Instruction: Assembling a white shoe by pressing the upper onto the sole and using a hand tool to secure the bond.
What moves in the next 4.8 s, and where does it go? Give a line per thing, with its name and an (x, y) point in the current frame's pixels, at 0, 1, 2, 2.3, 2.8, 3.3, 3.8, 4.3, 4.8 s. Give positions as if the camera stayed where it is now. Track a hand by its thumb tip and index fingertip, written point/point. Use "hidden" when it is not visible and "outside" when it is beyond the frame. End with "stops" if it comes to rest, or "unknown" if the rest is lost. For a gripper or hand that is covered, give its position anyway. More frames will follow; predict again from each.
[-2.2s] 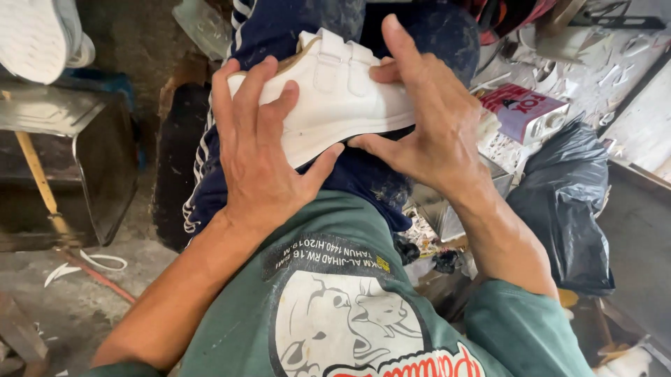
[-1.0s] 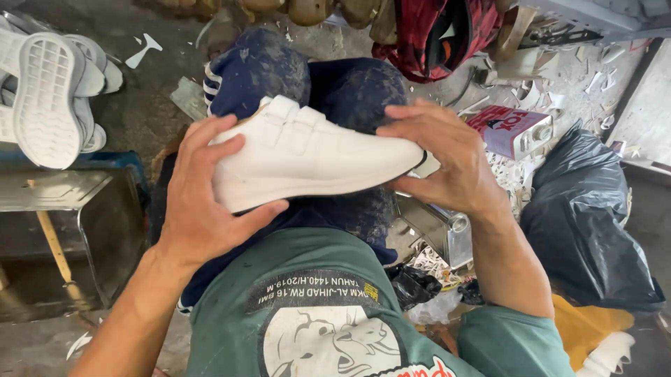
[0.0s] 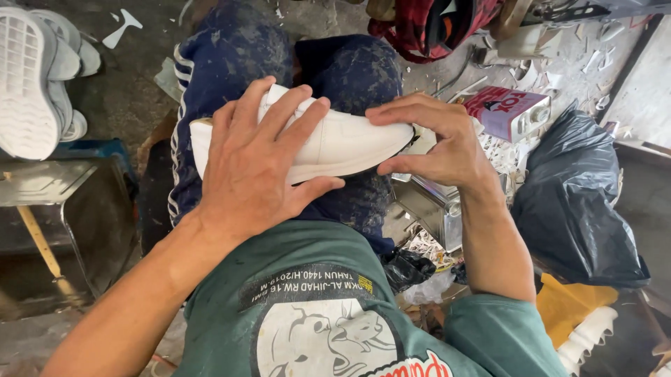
white velcro-strap shoe: (315, 138) (254, 163) (281, 166) (279, 169) (274, 167) (275, 172) (278, 160) (287, 158) (285, 155)
left hand: (345, 183)/(325, 107) (248, 238)/(207, 214) (262, 228)/(255, 213) (269, 281)/(251, 218) (265, 277)/(245, 219) (244, 279)/(225, 223) (263, 254)/(234, 207) (265, 253)/(238, 207) (256, 257)/(231, 208)
right hand: (372, 178)/(372, 126) (290, 227)/(320, 170) (276, 267)/(319, 225) (275, 263)/(316, 227) (274, 255)/(314, 231) (267, 262)/(277, 157) (273, 250)/(296, 211) (278, 252)/(307, 216) (268, 249)/(286, 192)

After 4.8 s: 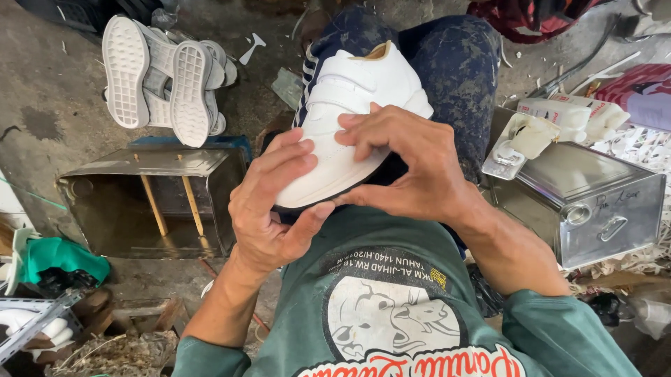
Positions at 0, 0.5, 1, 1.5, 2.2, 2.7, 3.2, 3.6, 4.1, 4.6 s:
white velcro-strap shoe: (354, 115) (375, 102) (368, 98) (359, 103) (374, 98) (381, 93) (387, 96) (386, 99) (377, 98) (386, 102)
left hand: (325, 203)/(309, 160) (320, 175)/(311, 136) (349, 162)/(333, 118) (349, 162)/(333, 120) (345, 158)/(330, 120) (365, 145)/(371, 83) (348, 121)/(376, 86) (349, 116)/(376, 90) (347, 116)/(372, 88) (354, 115)/(381, 92)
right hand: (336, 198)/(354, 149) (360, 158)/(365, 106) (381, 150)/(411, 116) (360, 161)/(374, 91) (452, 137)/(502, 43) (429, 130)/(450, 79) (431, 137)/(454, 140) (425, 137)/(450, 89) (433, 139)/(468, 102) (418, 134)/(448, 101)

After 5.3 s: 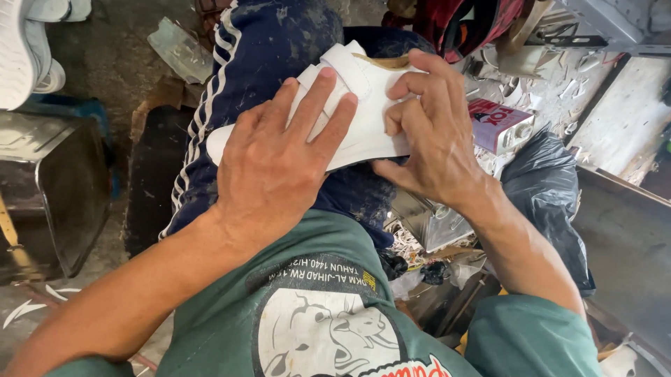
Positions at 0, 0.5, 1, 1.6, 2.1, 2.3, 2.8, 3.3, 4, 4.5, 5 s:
white velcro-strap shoe: (344, 110) (339, 107) (341, 110) (340, 115) (349, 110) (353, 112) (338, 181) (354, 123) (354, 69) (354, 76) (350, 79)
cobbler's hammer: hidden hidden hidden hidden hidden hidden outside (532, 90) (445, 225) (438, 233) (455, 215)
left hand: (313, 120)/(347, 99) (315, 120)/(343, 97) (317, 123)/(344, 97) (355, 158)/(341, 107) (357, 159)/(336, 108) (354, 163)/(335, 109) (326, 224)/(328, 158) (341, 117)/(302, 51) (358, 60)/(284, 13) (355, 58)/(280, 12) (348, 64)/(279, 13)
right hand: (368, 151)/(402, 130) (365, 156)/(387, 121) (360, 146)/(391, 135) (358, 138)/(381, 130) (393, 158)/(462, 71) (387, 161)/(452, 86) (502, 66)/(535, 9) outside (409, 198)/(419, 182) (400, 200)/(413, 185) (397, 189)/(403, 175)

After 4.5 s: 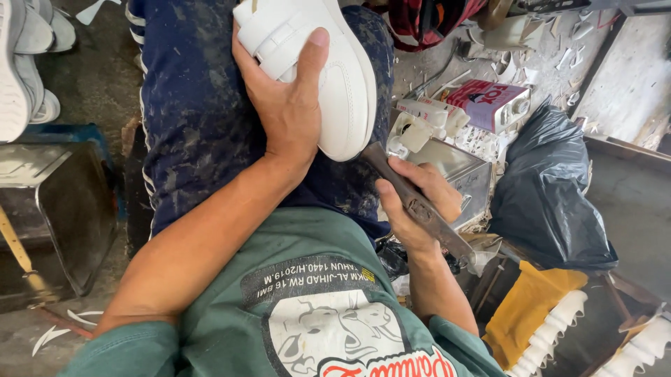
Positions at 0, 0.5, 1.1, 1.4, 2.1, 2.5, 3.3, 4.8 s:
white velcro-strap shoe: (320, 63) (317, 67) (315, 75) (312, 68) (311, 70) (307, 66) (303, 55) (331, 106)
cobbler's hammer: (419, 204) (431, 183) (428, 181) (431, 170) (433, 150) (423, 157) (423, 125) (472, 87)
left hand: (314, 44)/(242, 11) (310, 51)/(242, 13) (313, 60)/(243, 22) (314, 59)/(241, 19) (316, 64)/(244, 19) (315, 64)/(243, 16) (311, 67)/(238, 11) (295, 123)/(266, 66)
right hand: (383, 179)/(395, 163) (376, 168)/(381, 153) (378, 164)/(383, 160) (374, 166)/(379, 153) (373, 152)/(379, 138) (375, 148)/(385, 133) (366, 128)/(373, 113) (401, 113)/(405, 92)

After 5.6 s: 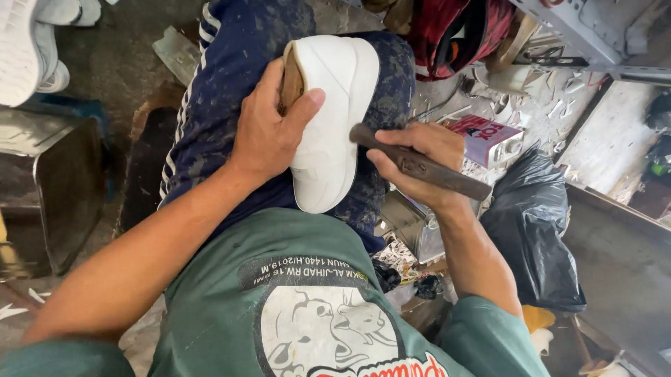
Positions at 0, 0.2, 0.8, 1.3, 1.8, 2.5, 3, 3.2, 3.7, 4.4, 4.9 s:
white velcro-strap shoe: (330, 120) (330, 119) (332, 120) (340, 127) (340, 113) (338, 108) (349, 122) (396, 106) (404, 117) (381, 117) (344, 99)
cobbler's hammer: (417, 164) (416, 163) (430, 113) (431, 156) (449, 127) (469, 83) (496, 20) (648, 86) (476, 203) (495, 199) (464, 198)
left hand: (319, 97)/(301, 97) (321, 97)/(301, 97) (327, 96)/(301, 96) (337, 114)/(313, 59) (339, 112)/(317, 58) (335, 113)/(316, 57) (344, 126)/(336, 65) (370, 141)/(392, 69) (400, 97)/(392, 105) (387, 174)/(431, 89) (378, 163)/(415, 112)
right hand: (369, 152)/(379, 142) (369, 147)/(377, 137) (364, 113)/(381, 108) (389, 135)/(404, 121) (395, 113)/(408, 100) (394, 77)/(407, 67) (421, 64)/(425, 51) (582, 78)/(572, 65) (440, 167)/(456, 161) (458, 185)/(462, 170) (418, 159)/(437, 156)

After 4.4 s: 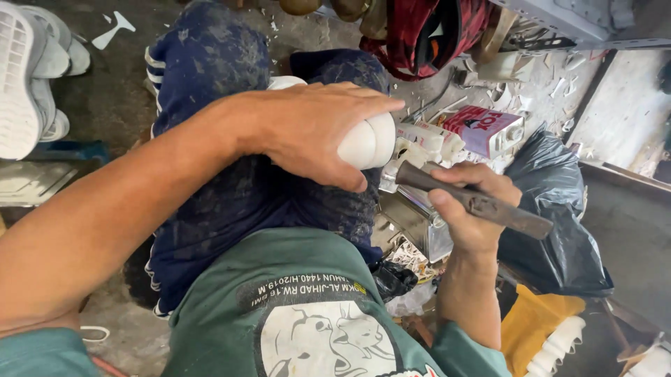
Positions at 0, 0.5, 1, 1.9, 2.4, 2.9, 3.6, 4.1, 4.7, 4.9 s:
white velcro-strap shoe: (351, 134) (313, 120) (303, 125) (306, 83) (316, 87) (309, 92) (309, 90) (317, 86) (317, 133) (318, 131)
cobbler's hammer: (474, 202) (438, 207) (449, 181) (455, 189) (417, 184) (416, 145) (402, 163) (404, 158) (427, 193) (405, 199)
left hand: (361, 190)/(399, 100) (353, 179)/(385, 124) (348, 187)/(383, 130) (300, 83)/(291, 81) (304, 70)/(306, 63) (299, 78)/(292, 81) (307, 92)/(279, 52) (314, 106)/(287, 69) (311, 160)/(277, 98) (311, 161)/(279, 97)
right hand: (435, 192)/(440, 175) (390, 173)/(409, 167) (387, 165)/(400, 153) (410, 174)/(419, 159) (379, 159)/(392, 150) (351, 147)/(364, 141) (340, 152)/(353, 147) (349, 148)/(362, 139) (381, 181)/(388, 172) (359, 183)/(367, 172)

